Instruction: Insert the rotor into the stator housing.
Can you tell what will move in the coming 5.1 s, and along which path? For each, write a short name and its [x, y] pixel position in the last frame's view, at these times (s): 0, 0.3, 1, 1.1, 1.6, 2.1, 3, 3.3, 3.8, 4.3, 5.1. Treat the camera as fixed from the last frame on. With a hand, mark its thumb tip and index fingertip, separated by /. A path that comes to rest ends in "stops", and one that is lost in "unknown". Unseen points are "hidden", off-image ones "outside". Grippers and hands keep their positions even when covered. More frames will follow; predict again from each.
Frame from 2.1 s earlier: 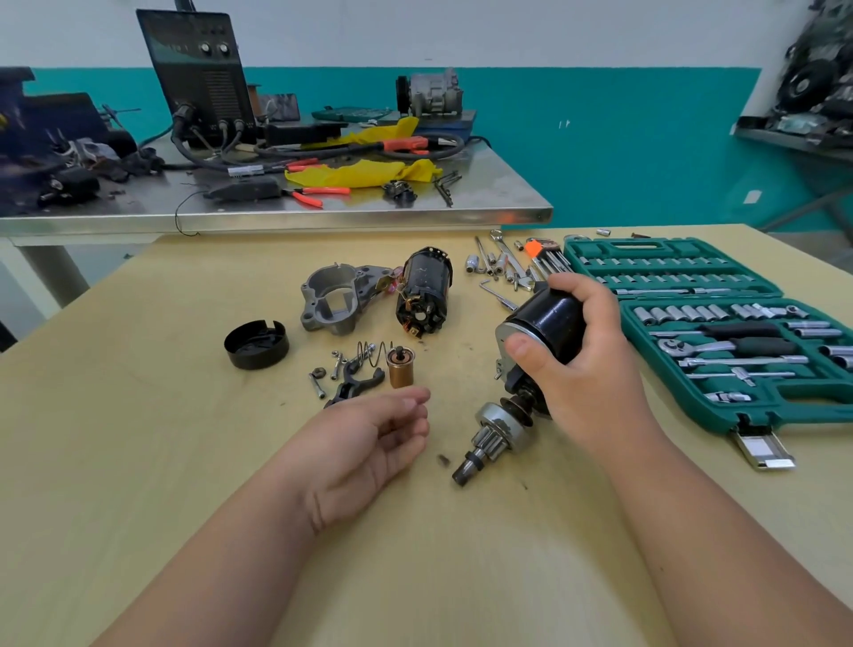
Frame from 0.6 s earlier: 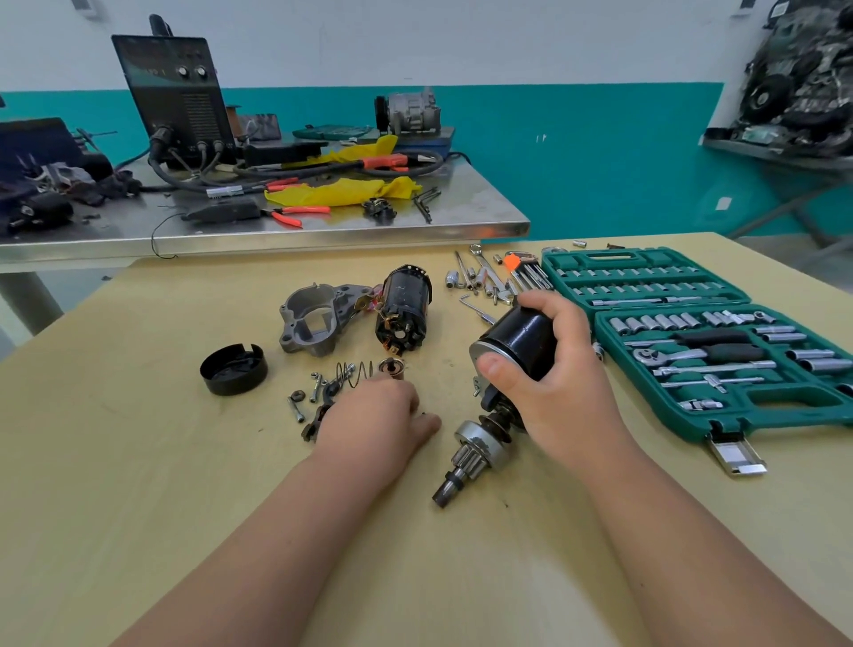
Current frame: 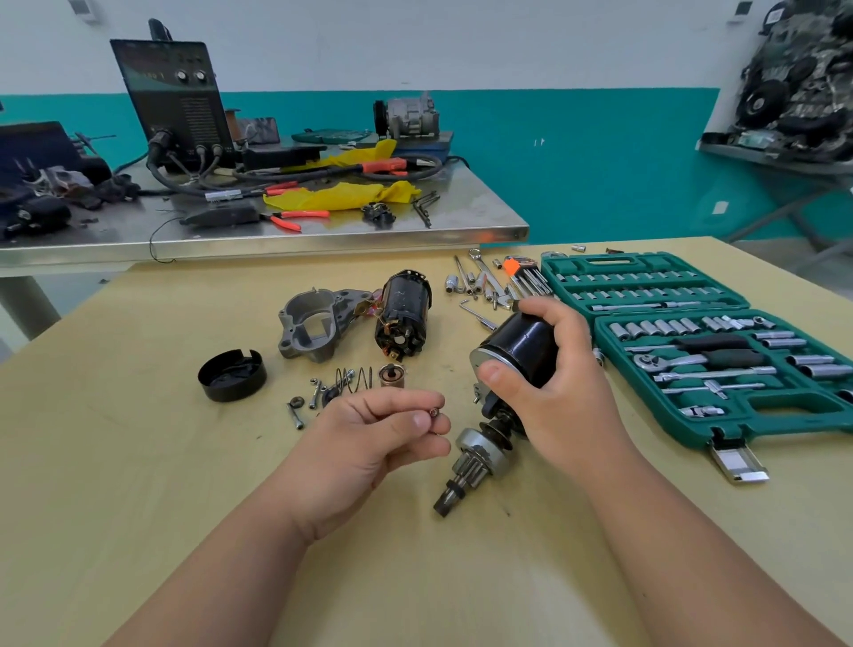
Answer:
starter pinion shaft assembly with metal plate: [481, 448] [481, 450] [470, 455] [448, 460] [437, 460] [437, 475] [496, 467] [490, 476] [443, 487] [458, 482] [394, 482]
black cylindrical solenoid housing: [520, 348] [520, 348] [501, 358] [489, 365] [469, 370] [476, 378] [461, 375] [467, 367] [465, 372] [457, 380] [412, 359]
small metal screw: [435, 412] [444, 421] [445, 402] [435, 381] hidden hidden hidden hidden hidden hidden hidden
left hand: [429, 424]/[447, 405] [447, 434]/[455, 416] [445, 410]/[449, 390] [430, 388]/[445, 376] [404, 380]/[422, 381] [411, 389]/[430, 394] [444, 395]/[452, 391] [464, 391]/[463, 393] [432, 406]/[439, 397] [446, 404]/[452, 415] [370, 422]/[371, 431]
right hand: [480, 369]/[518, 301] [480, 369]/[515, 300] [520, 338]/[500, 311] [516, 341]/[493, 319] [466, 370]/[466, 330] [433, 424]/[463, 335] [511, 344]/[450, 378] [506, 350]/[466, 345] [468, 366]/[460, 350] [496, 333]/[461, 350] [420, 340]/[398, 331]

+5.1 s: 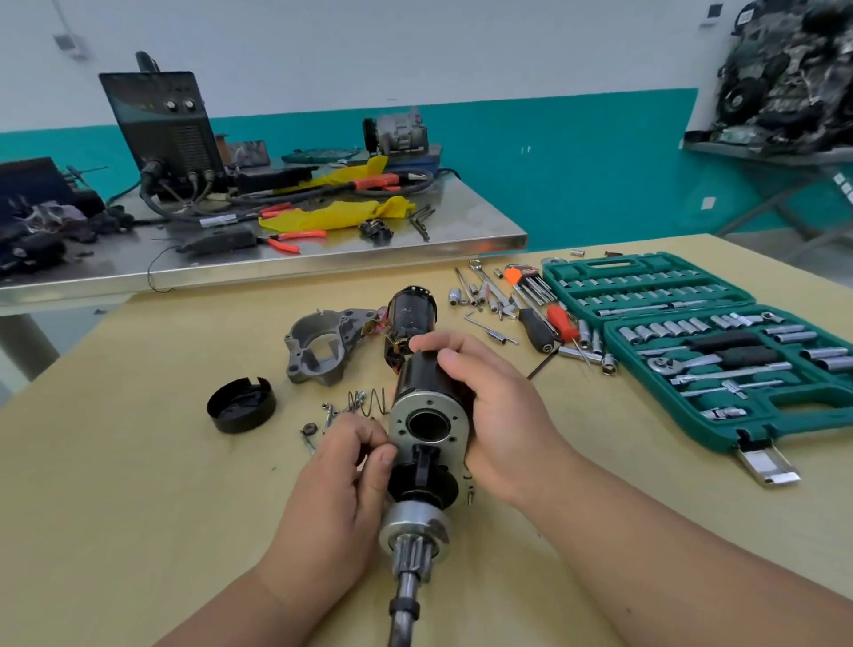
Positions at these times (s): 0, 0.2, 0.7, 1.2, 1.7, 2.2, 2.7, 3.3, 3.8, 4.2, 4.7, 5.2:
starter pinion shaft assembly with metal plate: [418, 510] [421, 510] [423, 514] [425, 517] [424, 507] [422, 497] [426, 474] [420, 476] [416, 480] [416, 485] stops
left hand: [389, 448]/[391, 457] [393, 449]/[393, 462] [398, 455]/[397, 468] [399, 455]/[396, 469] [392, 439]/[393, 457] [391, 429]/[390, 450] [393, 411]/[388, 437] [407, 410]/[409, 407] [405, 407]/[411, 403] [405, 410]/[399, 424] [404, 403]/[399, 425] [395, 409]/[391, 412]
right hand: [434, 360]/[412, 352] [432, 356]/[410, 352] [430, 349]/[410, 346] [437, 359]/[417, 354] [430, 360]/[408, 354] [438, 407]/[400, 352] [433, 387]/[409, 355] [429, 387]/[406, 352] [425, 386]/[403, 350] stops

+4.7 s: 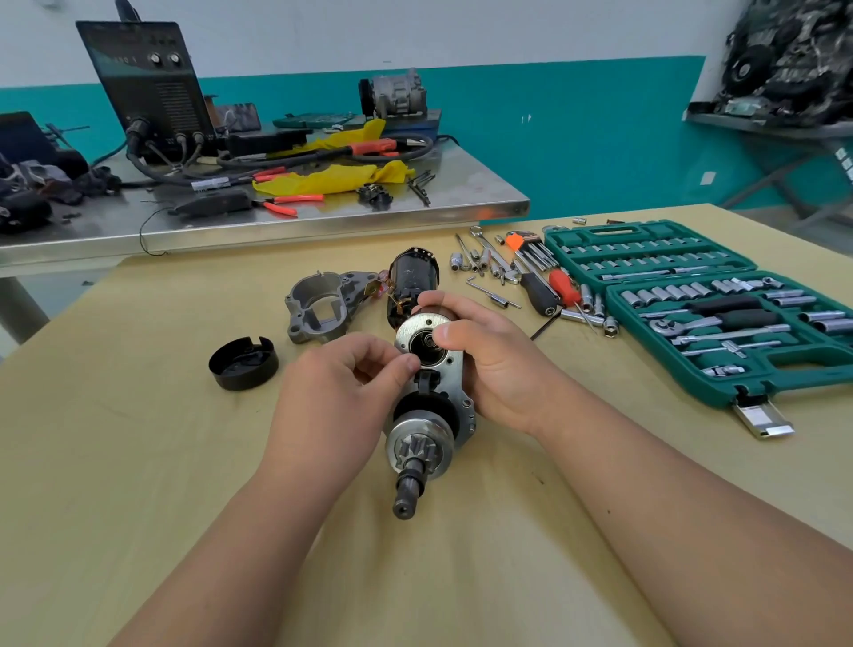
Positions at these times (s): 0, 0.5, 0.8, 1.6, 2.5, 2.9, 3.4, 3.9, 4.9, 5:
starter pinion shaft assembly with metal plate: [422, 435] [421, 438] [421, 440] [422, 439] [422, 436] [424, 439] [424, 438] [425, 442] [442, 418] [441, 420]
black cylindrical solenoid housing: [429, 324] [430, 325] [433, 323] [438, 322] [438, 322] [439, 323] [442, 323] [444, 324] [465, 342] [466, 343]
left hand: [413, 356]/[409, 375] [404, 361]/[399, 364] [407, 358]/[392, 368] [407, 366]/[405, 368] [411, 361]/[409, 361] [408, 365]/[410, 355] [401, 362]/[407, 349] [408, 367]/[413, 351] [349, 320]/[337, 349] [371, 330]/[344, 346]
right hand: [431, 340]/[409, 302] [429, 342]/[409, 304] [431, 343]/[413, 303] [436, 343]/[415, 303] [439, 342]/[418, 301] [439, 342]/[421, 300] [442, 342]/[422, 302] [446, 346]/[425, 302] [463, 343]/[448, 308] [461, 344]/[448, 308]

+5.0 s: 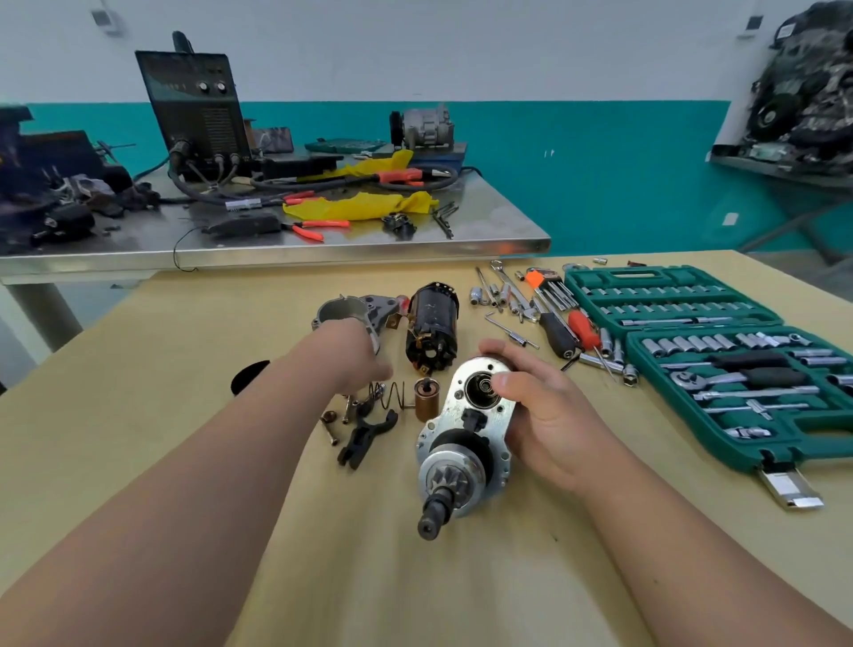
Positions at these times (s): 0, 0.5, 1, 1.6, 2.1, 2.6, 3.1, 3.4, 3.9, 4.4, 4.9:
starter pinion shaft assembly with metal plate: [456, 463] [453, 462] [456, 468] [451, 469] [454, 470] [458, 471] [470, 471] [473, 473] [481, 476] stops
black cylindrical solenoid housing: [485, 386] [486, 380] [504, 401] [506, 403] [505, 404] [506, 405] stops
left hand: [390, 362]/[362, 376] [381, 378]/[369, 380] [481, 398]/[500, 403] [492, 406]/[512, 408] [496, 401]/[502, 409] [499, 391]/[495, 412] [493, 378]/[468, 406] [497, 385]/[480, 399] [489, 370]/[479, 410] [487, 377]/[475, 408] [495, 383]/[488, 404]
right hand: [480, 386]/[469, 349] [481, 384]/[471, 347] [474, 371]/[472, 343] [476, 371]/[474, 342] [476, 370]/[473, 342] [476, 368]/[474, 343] [474, 372]/[480, 345] [477, 373]/[477, 345] [481, 373]/[483, 345] [483, 375]/[491, 348] [486, 376]/[492, 346]

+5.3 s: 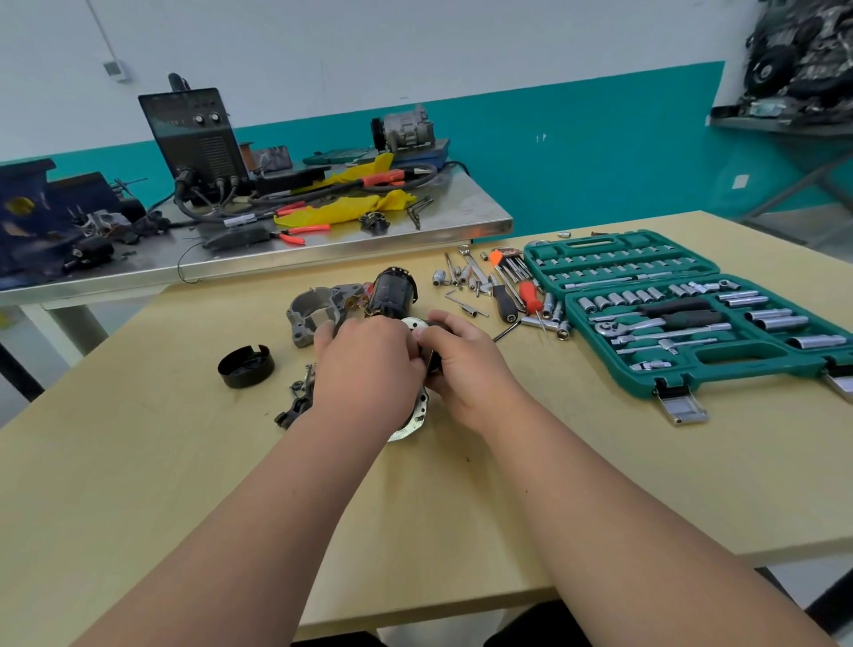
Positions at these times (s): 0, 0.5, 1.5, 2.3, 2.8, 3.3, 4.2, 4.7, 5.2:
starter pinion shaft assembly with metal plate: [413, 419] [412, 419] [412, 419] [395, 426] [388, 432] [383, 437] [346, 397] [333, 398] [329, 386]
black cylindrical solenoid housing: [433, 360] [434, 361] [436, 361] [381, 344] [363, 342] [362, 351] [284, 334] [269, 341] [272, 342]
left hand: [407, 337]/[409, 354] [405, 340]/[408, 352] [404, 351]/[415, 350] [364, 323]/[393, 318] [358, 342]/[374, 334] [355, 342]/[378, 345] [301, 338]/[292, 304] [271, 342]/[281, 317] [268, 334]/[280, 318]
right hand: [410, 335]/[418, 310] [409, 335]/[418, 311] [412, 338]/[418, 312] [379, 335]/[360, 325] [365, 338]/[346, 318] [366, 340]/[345, 325] [469, 299]/[482, 279] [382, 270]/[376, 265] [373, 297]/[373, 291]

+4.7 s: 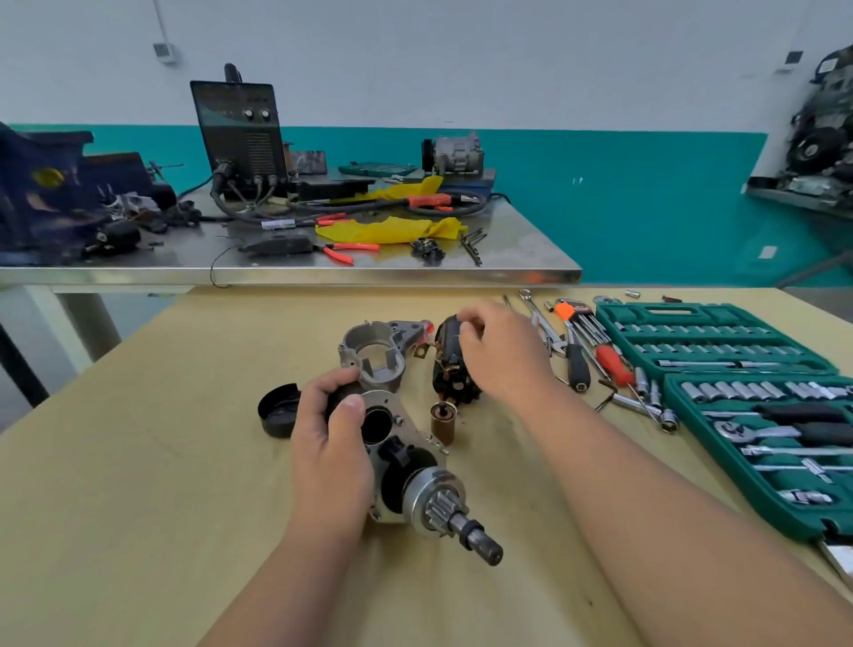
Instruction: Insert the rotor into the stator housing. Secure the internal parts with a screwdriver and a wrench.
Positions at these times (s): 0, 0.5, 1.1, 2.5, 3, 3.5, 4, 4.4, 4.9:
starter pinion shaft assembly with metal plate: [421, 490] [400, 459] [415, 461] [429, 471] [433, 468] stops
black cylindrical solenoid housing: [346, 403] [334, 392] [338, 390] [362, 388] [368, 389] [365, 391] [356, 397] stops
screwdriver with red and clear handle: [426, 330] [416, 327] [457, 418] [460, 415] [459, 419] [479, 424] [481, 422] [487, 417] [490, 418]
left hand: [349, 403]/[364, 373] [330, 381]/[348, 363] [349, 371]/[358, 352] [382, 372]/[386, 353] [388, 372]/[389, 352] [386, 375]/[388, 358] [381, 379]/[386, 351] stops
right hand: [466, 318]/[455, 310] [430, 337]/[429, 329] [451, 430]/[443, 409] [470, 371]/[474, 415] [460, 386]/[468, 391] [456, 415]/[465, 383] [464, 415]/[473, 402] [467, 406]/[485, 402] [468, 399]/[487, 420]

